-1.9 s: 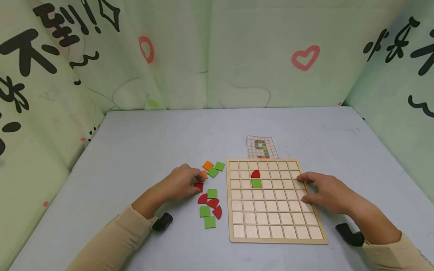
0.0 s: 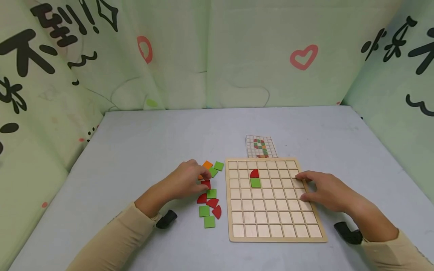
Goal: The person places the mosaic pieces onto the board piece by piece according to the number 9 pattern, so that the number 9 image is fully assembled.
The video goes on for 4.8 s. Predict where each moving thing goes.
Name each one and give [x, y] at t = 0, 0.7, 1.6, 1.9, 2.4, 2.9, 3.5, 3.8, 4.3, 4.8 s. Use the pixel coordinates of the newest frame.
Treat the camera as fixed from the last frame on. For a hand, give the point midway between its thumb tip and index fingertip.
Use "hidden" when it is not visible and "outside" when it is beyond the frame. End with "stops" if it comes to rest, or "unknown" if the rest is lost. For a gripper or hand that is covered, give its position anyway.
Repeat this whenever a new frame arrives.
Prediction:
red quarter-circle tile: [206, 184] [215, 185] [225, 185] [227, 185] [231, 186] [234, 186] [244, 188] [248, 191] stops
left hand: [215, 184] [224, 183] [234, 184] [236, 185] [240, 185] [242, 185] [251, 187] [255, 189] stops

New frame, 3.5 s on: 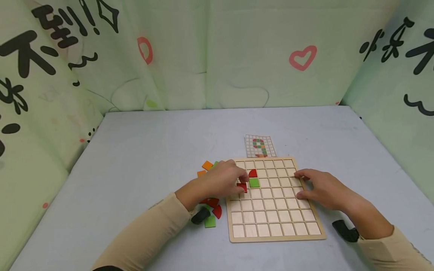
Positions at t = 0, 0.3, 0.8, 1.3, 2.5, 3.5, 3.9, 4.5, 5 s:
red quarter-circle tile: [243, 187] [247, 190] [247, 192] [249, 191] [255, 192] stops
left hand: [250, 186] [255, 189] [256, 190] [257, 190] [263, 190] [266, 191] [265, 190] stops

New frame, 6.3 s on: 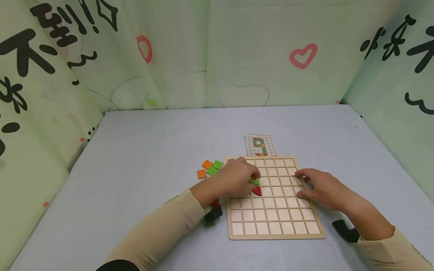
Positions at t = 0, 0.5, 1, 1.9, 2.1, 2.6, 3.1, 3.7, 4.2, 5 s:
left hand: [262, 183] [254, 178] [243, 178] [214, 176] [211, 176] [207, 174] stops

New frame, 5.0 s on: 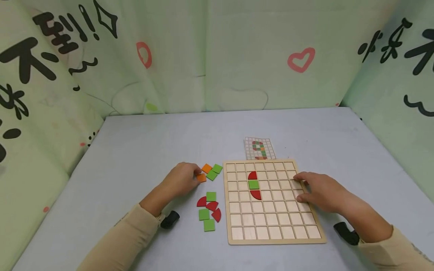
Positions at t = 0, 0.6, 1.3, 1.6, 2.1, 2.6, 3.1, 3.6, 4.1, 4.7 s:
orange square tile: [201, 178] [206, 174] [229, 169] [235, 169] [245, 170] [251, 170] [255, 170] [259, 170] [259, 172] [261, 174]
left hand: [206, 177] [212, 175] [233, 169] [240, 170] [249, 169] [255, 169] [258, 169] [263, 170] stops

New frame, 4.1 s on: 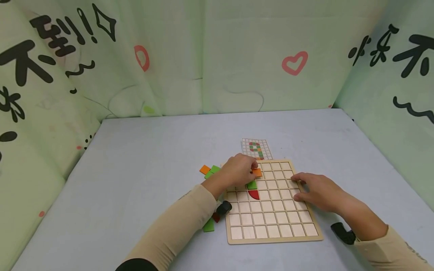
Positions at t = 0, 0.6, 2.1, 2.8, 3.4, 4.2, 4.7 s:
left hand: [261, 171] [262, 171] [263, 173] [264, 172] [260, 170] [239, 167] [225, 169]

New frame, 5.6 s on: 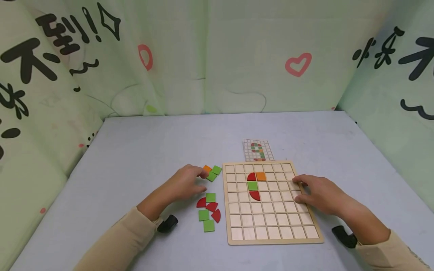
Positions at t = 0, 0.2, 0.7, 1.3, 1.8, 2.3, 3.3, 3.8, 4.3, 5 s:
red quarter-circle tile: [201, 203] [201, 203] [202, 202] [200, 196] [200, 193] [200, 191] [201, 190] [201, 190] [201, 190] [211, 182]
left hand: [213, 183] [212, 188] [210, 197] [207, 196] [208, 194] [209, 191] [207, 188] [207, 190] [207, 190] [217, 182]

